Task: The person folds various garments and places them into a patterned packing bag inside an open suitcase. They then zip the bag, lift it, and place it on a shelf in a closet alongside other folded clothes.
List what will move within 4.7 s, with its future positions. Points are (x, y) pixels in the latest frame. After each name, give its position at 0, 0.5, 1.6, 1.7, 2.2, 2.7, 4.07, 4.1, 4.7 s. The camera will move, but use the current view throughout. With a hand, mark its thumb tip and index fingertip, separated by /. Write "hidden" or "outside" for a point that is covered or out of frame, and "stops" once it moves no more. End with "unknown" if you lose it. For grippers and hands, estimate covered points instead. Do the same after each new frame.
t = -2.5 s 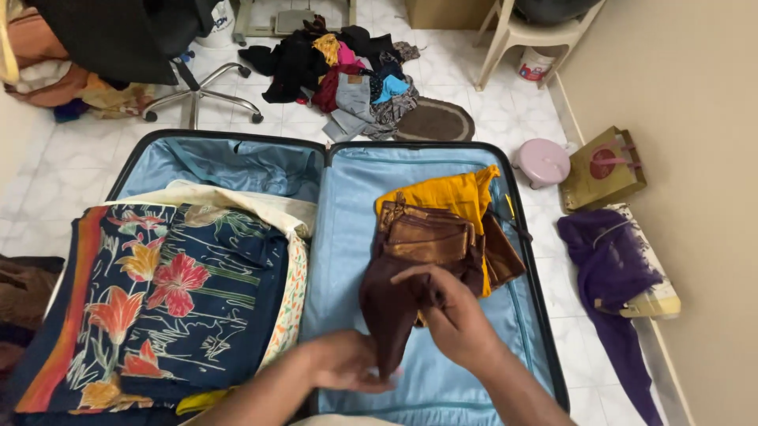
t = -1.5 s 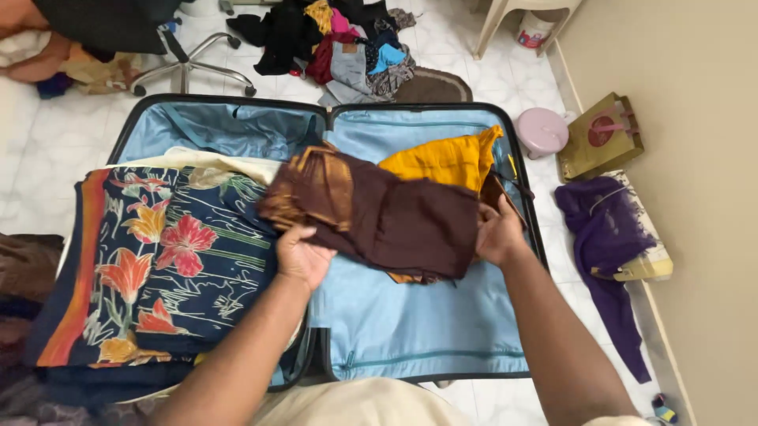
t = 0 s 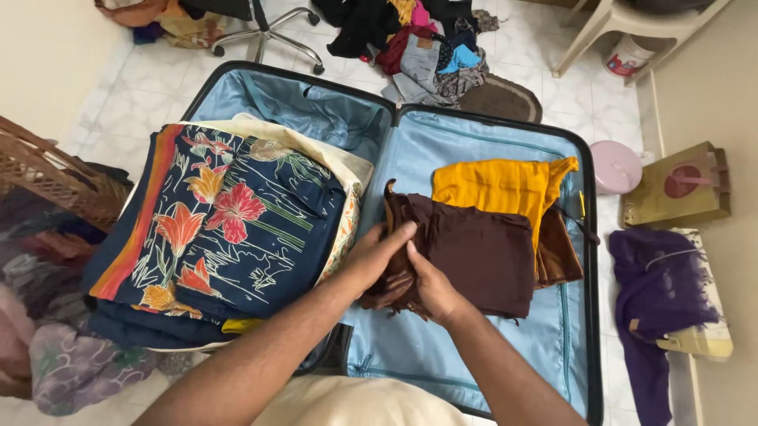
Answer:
maroon cloth with gold border: (456, 257) (438, 254) (501, 246) (512, 248) (383, 233) (393, 244) (260, 246) (237, 248) (181, 234)
left hand: (406, 227)/(401, 227) (345, 208)/(378, 218) (304, 194)/(320, 194) (301, 196)/(315, 186) (292, 179)/(319, 193) (328, 227)/(324, 201) (220, 278)/(248, 220) (201, 273)/(227, 224) (123, 292)/(57, 268)
right hand: (412, 245)/(376, 260) (371, 254)/(388, 241) (621, 254)/(597, 245) (637, 249)/(611, 239) (389, 209)/(381, 204) (479, 258)/(479, 263) (368, 333)/(372, 279) (368, 333)/(372, 279) (236, 237)/(282, 209)

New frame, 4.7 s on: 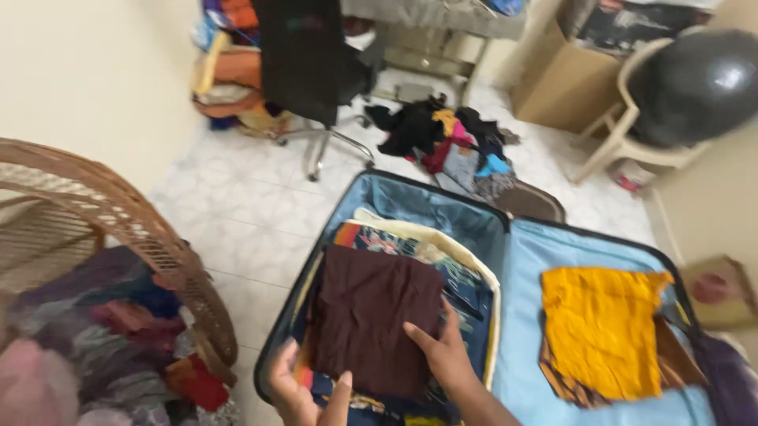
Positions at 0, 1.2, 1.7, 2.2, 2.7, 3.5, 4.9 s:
maroon cloth with gold border: (373, 319) (372, 310) (390, 306) stops
yellow garment with copper-brown border: (604, 331) (582, 330) (639, 376) (615, 368) (619, 329) (517, 358) (486, 341)
left hand: (343, 376)/(292, 346) (408, 303)/(399, 255) outside/(647, 369) (597, 368)/(615, 353) (691, 267)/(681, 258) (433, 312)/(423, 290) (479, 328)/(469, 308)
right hand: (412, 326)/(441, 300) (618, 362)/(628, 361) (639, 369)/(630, 363) (681, 410)/(656, 395) (624, 400)/(621, 408) (654, 384)/(639, 378) (543, 349)/(537, 354)

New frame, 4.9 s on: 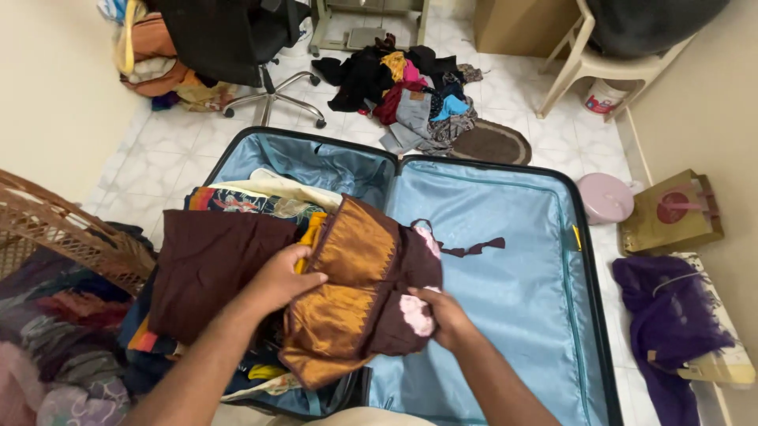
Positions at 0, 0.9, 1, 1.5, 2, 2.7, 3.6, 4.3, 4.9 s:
yellow garment with copper-brown border: (361, 290) (379, 267) (366, 288) (307, 244) (340, 280) (349, 282) (335, 280) (290, 352) (290, 352)
leaf-patterned packing bag: (243, 290) (243, 290) (243, 290) (243, 290) (243, 290) (243, 290) (289, 272) (250, 253) (214, 272)
left hand: (325, 278)/(323, 259) (327, 279)/(363, 274) (298, 282)/(337, 277) (212, 208)/(251, 208) (240, 227)/(233, 198) (296, 282)/(297, 233) (311, 282)/(303, 225) (302, 288)/(305, 247) (115, 293)/(133, 265)
right hand: (413, 291)/(410, 297) (323, 369)/(331, 321) (352, 326)/(364, 295) (270, 265)/(303, 221) (289, 281)/(321, 244) (361, 206)/(382, 203) (359, 167)/(354, 175) (302, 320)/(283, 299) (274, 368)/(274, 356)

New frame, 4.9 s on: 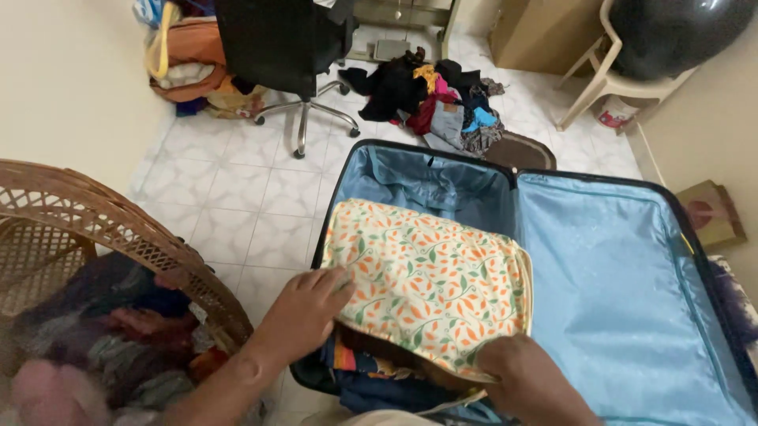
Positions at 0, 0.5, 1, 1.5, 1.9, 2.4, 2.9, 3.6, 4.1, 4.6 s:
leaf-patterned packing bag: (426, 290) (414, 300) (417, 300) (444, 300) (452, 296) (473, 294) (468, 290) (459, 285) (471, 284) (441, 284)
left hand: (331, 316)/(350, 286) (332, 364)/(330, 362) (354, 356)/(349, 349) (472, 329)/(463, 265) (472, 344)/(463, 275) (490, 263)/(475, 251) (519, 243)/(522, 243) (510, 227)/(510, 229) (536, 352)/(541, 352) (529, 364)/(530, 369)
right hand: (488, 384)/(487, 371) (465, 396)/(460, 392) (473, 404)/(468, 390) (528, 336)/(525, 329) (521, 257)/(504, 240) (537, 246)/(537, 246) (546, 243)/(544, 240) (550, 399)/(537, 382) (546, 388)/(545, 385) (547, 393)/(549, 386)

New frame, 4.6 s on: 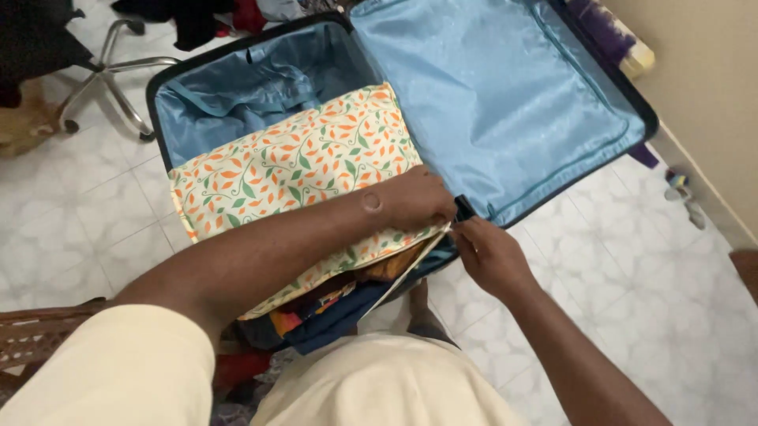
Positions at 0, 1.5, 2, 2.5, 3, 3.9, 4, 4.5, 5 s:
leaf-patterned packing bag: (308, 201) (303, 203) (305, 208) (296, 219) (289, 244) (264, 233) (262, 230) (291, 225) (306, 217)
left hand: (438, 224)/(442, 226) (288, 293)/(307, 242) (278, 285)/(285, 262) (226, 346)/(208, 334) (228, 351)/(209, 344) (174, 331)/(181, 320) (176, 288)/(185, 283) (189, 208)/(171, 200) (227, 227)/(227, 240)
right hand: (458, 240)/(457, 232) (319, 303)/(325, 310) (282, 316)/(291, 316) (218, 331)/(236, 339) (233, 361)/(228, 345) (234, 335)/(234, 333) (230, 338)/(230, 336) (249, 320)/(258, 306) (395, 176)/(404, 186)

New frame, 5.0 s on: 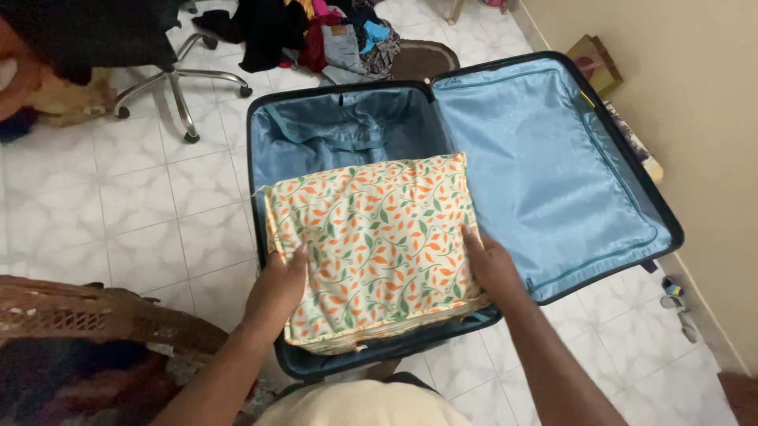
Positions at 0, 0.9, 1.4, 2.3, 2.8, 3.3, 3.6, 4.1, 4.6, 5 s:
leaf-patterned packing bag: (373, 251) (474, 238) (543, 307) outside outside outside outside outside outside hidden
left hand: (302, 248)/(288, 258) (367, 172)/(375, 168) unknown
right hand: (465, 229)/(461, 238) (645, 355)/(599, 328) outside outside unknown

